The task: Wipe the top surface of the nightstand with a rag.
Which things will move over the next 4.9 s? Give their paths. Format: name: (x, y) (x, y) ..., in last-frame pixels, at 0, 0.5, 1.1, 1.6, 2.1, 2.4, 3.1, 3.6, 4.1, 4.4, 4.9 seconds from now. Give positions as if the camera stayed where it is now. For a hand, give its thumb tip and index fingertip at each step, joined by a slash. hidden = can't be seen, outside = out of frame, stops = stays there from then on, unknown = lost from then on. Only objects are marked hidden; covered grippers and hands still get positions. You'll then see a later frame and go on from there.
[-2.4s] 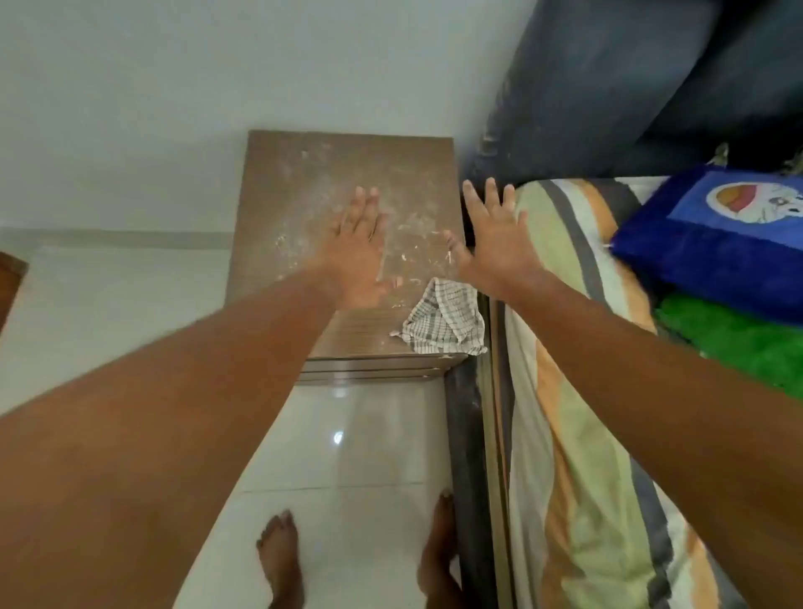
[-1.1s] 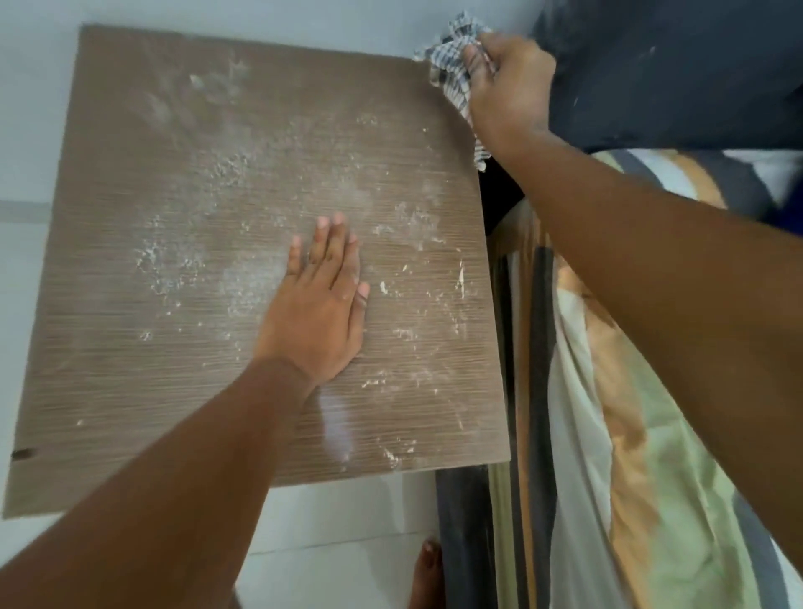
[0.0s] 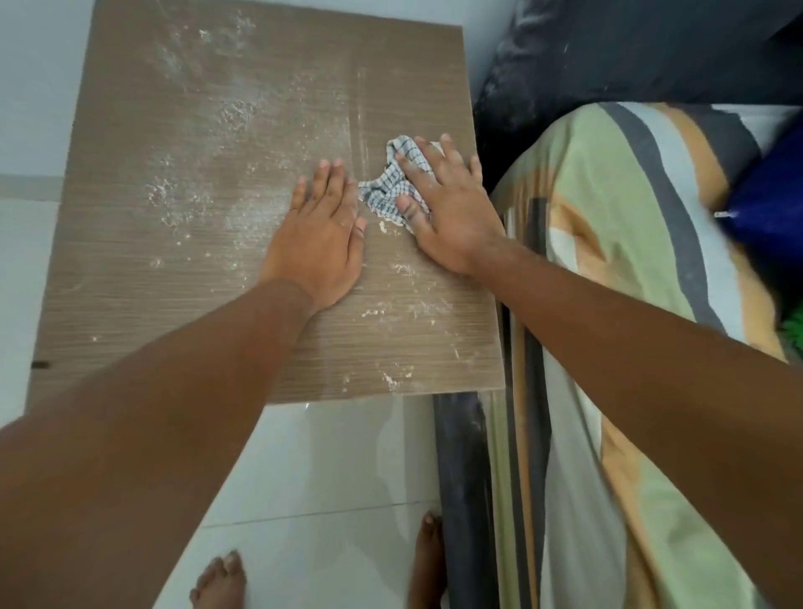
white checkered rag: (401, 183) (414, 347) (407, 434) (393, 185) (398, 14) (321, 7) (298, 197) (318, 350) (322, 434) (286, 440) (253, 46)
left hand: (357, 216)/(345, 171) (356, 222)/(345, 178) (352, 221)/(342, 177) (278, 142)/(265, 97) (272, 135)/(266, 100) (273, 137)/(266, 95) (268, 135)/(259, 95) (267, 141)/(253, 99) (263, 143)/(249, 99) (264, 142)/(255, 101) (187, 113)/(180, 77)
right hand: (403, 195)/(403, 155) (415, 356)/(417, 303) (419, 446)/(396, 415) (412, 194)/(414, 170) (416, 27)/(449, 9) (335, 43)/(353, 6) (326, 210)/(318, 172) (330, 369)/(324, 309) (358, 440)/(316, 415) (319, 443)/(283, 413) (294, 75)/(302, 41)

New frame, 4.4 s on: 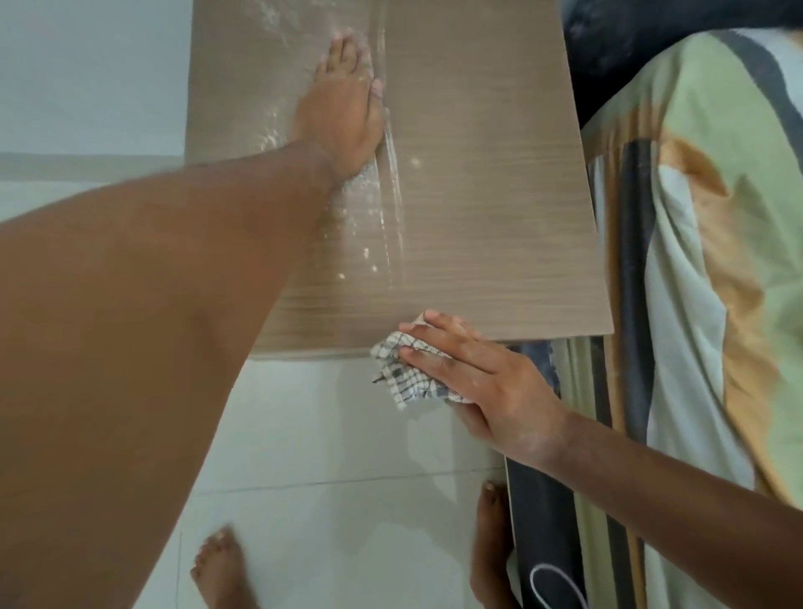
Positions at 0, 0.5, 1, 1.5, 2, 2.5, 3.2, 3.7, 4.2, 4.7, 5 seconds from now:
white checkered rag: (412, 364) outside outside (328, 65) (331, 205) (338, 311) (300, 236) outside (252, 6) (281, 138) (276, 213)
left hand: (369, 81)/(355, 42) (292, 58)/(280, 25) (290, 60)/(281, 24) (287, 58)/(279, 22) (285, 60)/(275, 23) (283, 62)/(271, 22) (236, 44)/(226, 6) (229, 54)/(218, 21) (230, 56)/(217, 22) (225, 53)/(217, 25) (221, 52)/(215, 25)
right hand: (438, 371)/(406, 340) (399, 9)/outside outside (327, 77)/(319, 44) (338, 218)/(328, 177) (346, 338)/(332, 292) (315, 260)/(302, 214) outside (259, 25)/outside (288, 156)/(273, 121) (287, 230)/(271, 197)

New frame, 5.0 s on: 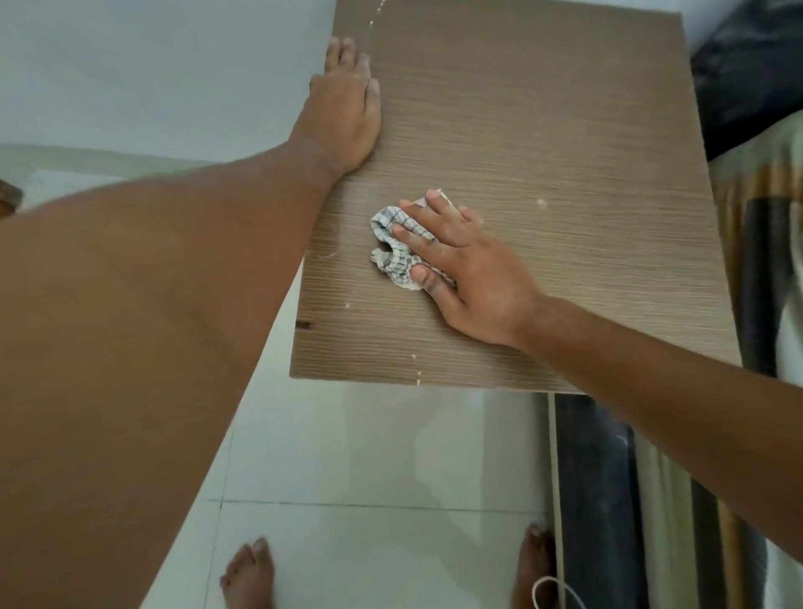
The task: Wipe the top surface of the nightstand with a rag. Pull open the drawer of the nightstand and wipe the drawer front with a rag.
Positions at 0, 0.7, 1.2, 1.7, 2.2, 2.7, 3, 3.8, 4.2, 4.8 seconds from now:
white checkered rag: (405, 245) (387, 400) (454, 67) outside (337, 49) (329, 135) (322, 210) (321, 374) (318, 448) (436, 421)
left hand: (366, 82)/(356, 55) (363, 84)/(360, 103) (325, 87)/(344, 116) (319, 89)/(328, 99) (317, 89)/(328, 99) (310, 156)/(329, 170) (300, 216)/(322, 229) (288, 329)/(316, 319) (275, 367)/(303, 366) (293, 387)/(318, 383)
right hand: (417, 264)/(399, 228) (410, 416)/(376, 391) (458, 96)/(460, 52) outside (339, 62)/(335, 38) (336, 155)/(329, 132) (329, 227)/(321, 203) (342, 403)/(321, 373) (331, 470)/(324, 428) (432, 444)/(448, 418)

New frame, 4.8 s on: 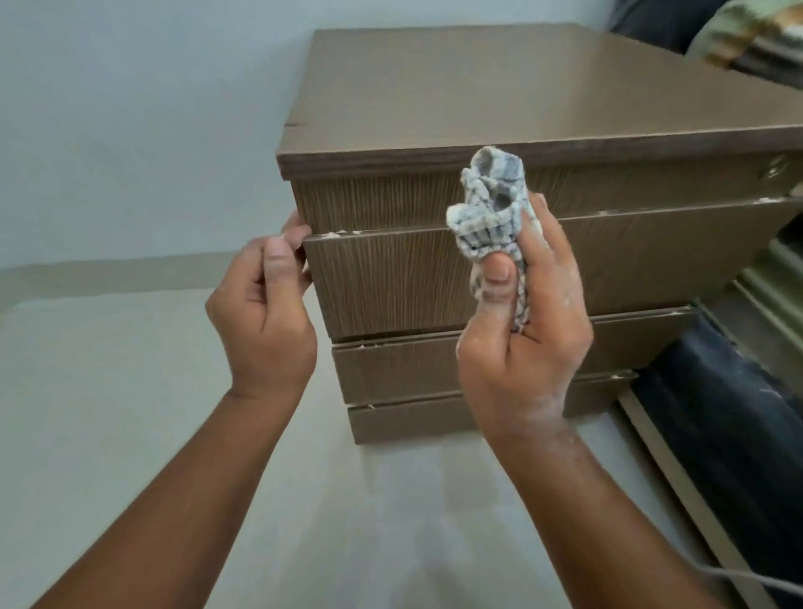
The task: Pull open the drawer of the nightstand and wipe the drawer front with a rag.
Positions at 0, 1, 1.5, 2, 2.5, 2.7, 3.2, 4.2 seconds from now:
white checkered rag: (493, 216) (325, 259) (565, 232) (740, 214) outside (754, 173) (376, 275) (740, 224)
tall wood-grain drawer: (552, 266) (556, 301) (542, 305) (536, 313) (563, 299) (553, 288) (533, 287) (533, 287)
left hand: (279, 246)/(314, 250) (306, 306)/(302, 268) (324, 297)/(292, 255) (332, 293)/(288, 240) (342, 312)/(297, 248) (335, 301)/(299, 236) (326, 316)/(306, 227) (319, 312)/(305, 241)
right hand: (500, 258)/(510, 218) (347, 260)/(347, 240) (598, 230)/(586, 226) (788, 217)/(768, 214) outside (784, 210)/(763, 182) (367, 306)/(365, 260) (694, 256)/(767, 224)

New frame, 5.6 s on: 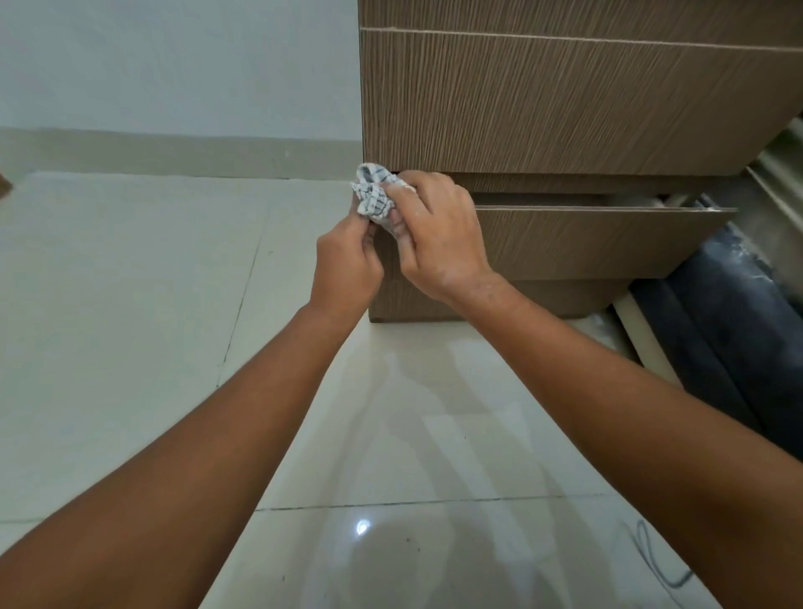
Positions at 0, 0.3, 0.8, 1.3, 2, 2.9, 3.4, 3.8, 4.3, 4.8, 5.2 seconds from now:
white checkered rag: (380, 196) (398, 204) (584, 206) (744, 213) (534, 172) (492, 229) (607, 228) (693, 212) (616, 213) (489, 235) (384, 295)
medium wood-grain drawer: (540, 244) (542, 243) (538, 246) (530, 242) (512, 225) (527, 227) stops
short wood-grain drawer: (527, 300) (527, 300) (527, 300) (527, 300) (527, 300) (527, 300) (527, 300) (527, 300) (504, 295) (511, 309) (509, 312)
left hand: (362, 228)/(372, 218) (358, 232)/(359, 186) (363, 229)/(353, 187) (357, 227)/(338, 192) (366, 215)/(340, 155) (367, 219)/(368, 172) (369, 232)/(393, 182) (371, 232)/(392, 183) (371, 283)/(371, 266) (365, 294)/(373, 286) (365, 298)/(366, 270)
right hand: (397, 212)/(393, 188) (417, 218)/(417, 206) (607, 219)/(606, 202) (754, 229)/(735, 229) (544, 188)/(552, 151) (502, 252)/(488, 213) (604, 266)/(617, 208) (664, 244)/(730, 205) (601, 249)/(644, 206) (500, 268)/(519, 216) (402, 309)/(389, 278)

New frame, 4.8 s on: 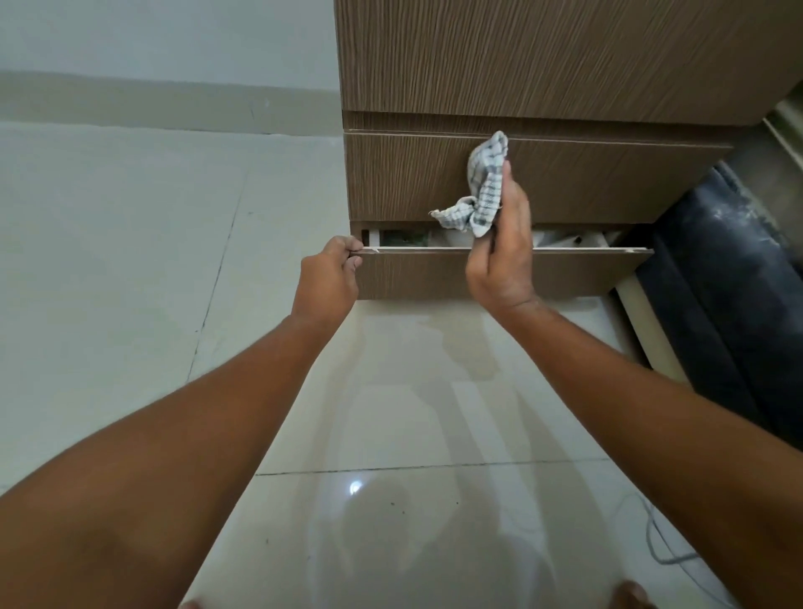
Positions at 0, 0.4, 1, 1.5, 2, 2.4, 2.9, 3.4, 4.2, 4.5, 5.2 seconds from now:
white checkered rag: (481, 191) (368, 257) (427, 262) (565, 264) (647, 237) (671, 178) (402, 226) (390, 256) (523, 262) (573, 260) (521, 294)
short wood-grain drawer: (502, 272) (499, 274) (511, 274) (484, 275) (483, 273) (480, 265) (490, 250) stops
left hand: (348, 256)/(355, 247) (347, 259)/(349, 230) (339, 273)/(359, 236) (341, 278)/(358, 241) (346, 263)/(338, 225) (345, 254)/(331, 227) (361, 247)/(334, 191) (356, 247)/(356, 194) (366, 263)/(358, 202) (362, 259)/(369, 201) (356, 293)/(347, 282)
right hand: (491, 228)/(514, 170) (387, 272)/(373, 239) (443, 260)/(436, 245) (584, 251)/(575, 246) (678, 238)/(667, 228) (710, 189)/(708, 171) (416, 228)/(416, 200) (384, 275)/(368, 248) (508, 288)/(511, 247) (557, 282)/(574, 244) (530, 302)/(516, 281)

